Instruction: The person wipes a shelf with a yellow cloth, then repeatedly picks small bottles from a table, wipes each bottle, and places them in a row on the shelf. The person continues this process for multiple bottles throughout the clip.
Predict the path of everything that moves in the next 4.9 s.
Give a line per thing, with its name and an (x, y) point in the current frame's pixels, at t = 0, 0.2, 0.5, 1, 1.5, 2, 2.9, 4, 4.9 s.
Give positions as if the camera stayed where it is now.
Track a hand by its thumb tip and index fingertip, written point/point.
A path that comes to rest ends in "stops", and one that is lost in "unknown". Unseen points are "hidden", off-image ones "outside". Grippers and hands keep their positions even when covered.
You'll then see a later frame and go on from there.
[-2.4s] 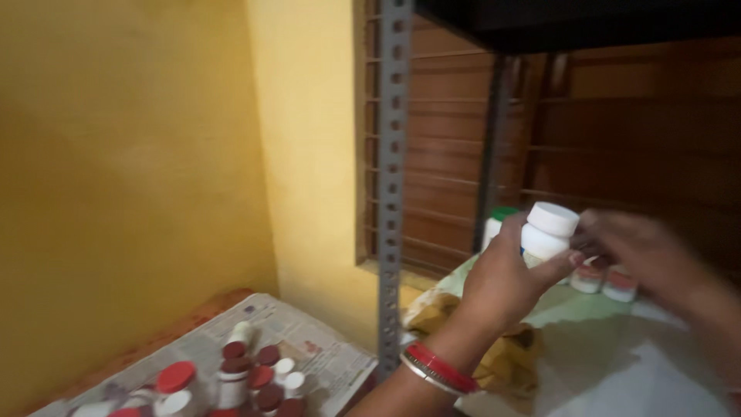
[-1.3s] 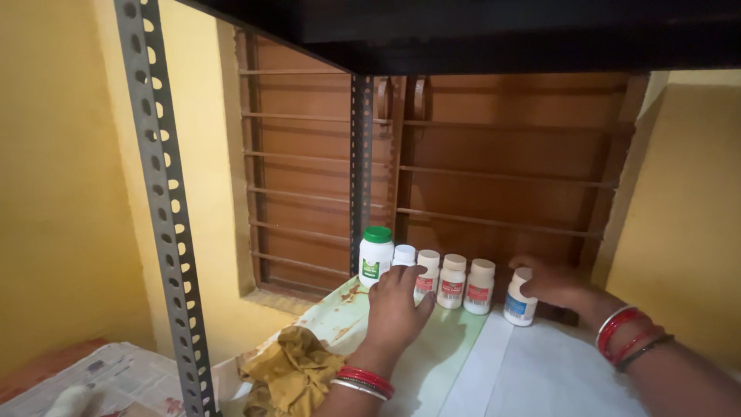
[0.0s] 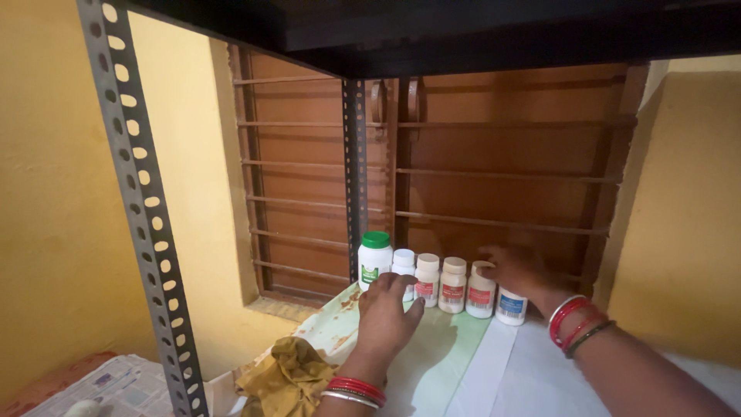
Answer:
yellow cloth: (286, 378) (286, 378) (286, 378) (286, 378) (286, 378) (302, 412) outside outside (268, 349)
white bottle with blue label and white cap: hidden hidden hidden hidden hidden hidden hidden outside (150, 315)
left hand: (420, 302)/(412, 282) (420, 301)/(413, 281) (419, 302)/(412, 283) (419, 304)/(412, 284) (420, 297)/(414, 280) (349, 304)/(347, 284) outside/(38, 402) outside (139, 300)/(172, 295)
right hand: (480, 270)/(485, 253) (478, 272)/(481, 263) (480, 276)/(482, 265) (510, 288)/(507, 261) (497, 272)/(500, 250) (306, 388)/(296, 354) outside outside (280, 321)/(308, 289)

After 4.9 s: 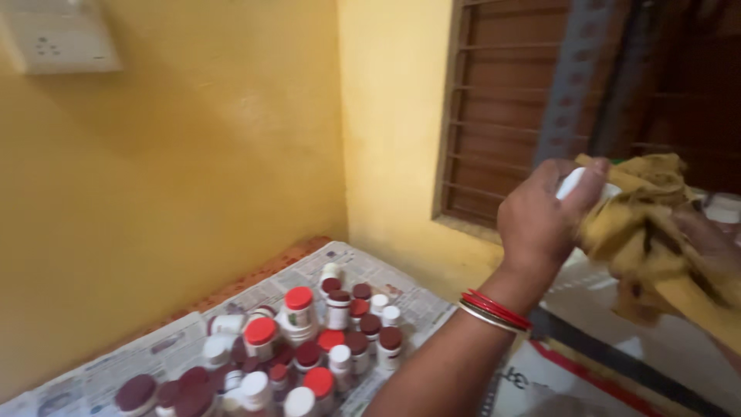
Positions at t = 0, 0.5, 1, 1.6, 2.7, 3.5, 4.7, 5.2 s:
yellow cloth: (648, 237) outside (729, 304) (687, 335) (591, 297) stops
white bottle with blue label and white cap: (581, 191) outside outside (719, 235) outside outside outside outside
left hand: (607, 174)/(580, 181) outside outside outside/(710, 209) outside outside outside outside
right hand: (648, 218)/(643, 200) outside outside (682, 266)/(673, 252) outside outside outside outside

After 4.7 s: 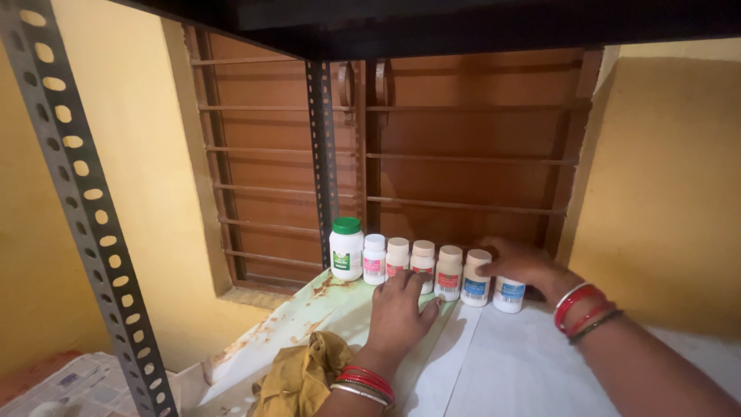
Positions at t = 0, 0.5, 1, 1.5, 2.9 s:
yellow cloth: (301, 375) (301, 375) (301, 375) outside outside
left hand: (437, 303)/(428, 277) (438, 305)/(430, 278) (415, 271)/(407, 252) (312, 316)/(306, 290) outside
right hand: (479, 271)/(481, 246) (500, 276)/(497, 252) (427, 298)/(427, 273) outside/(278, 389) outside

